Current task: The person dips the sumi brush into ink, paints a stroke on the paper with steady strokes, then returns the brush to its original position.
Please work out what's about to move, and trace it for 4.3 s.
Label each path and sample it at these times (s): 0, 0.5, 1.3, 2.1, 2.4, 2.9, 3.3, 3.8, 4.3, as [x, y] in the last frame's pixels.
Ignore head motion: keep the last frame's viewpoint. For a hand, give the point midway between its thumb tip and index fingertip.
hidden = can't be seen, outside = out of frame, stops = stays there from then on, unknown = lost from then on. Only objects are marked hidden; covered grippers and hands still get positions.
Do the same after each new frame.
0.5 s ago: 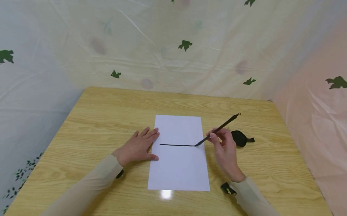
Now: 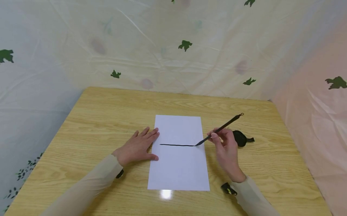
dark sumi brush: [219, 130] [223, 129] [231, 129] [254, 129] [267, 130] [291, 134] [292, 133] [271, 141] [252, 153]
right hand: [214, 133] [217, 131] [224, 131] [243, 130] [254, 131] [272, 132] [277, 132] [264, 137] [253, 150]

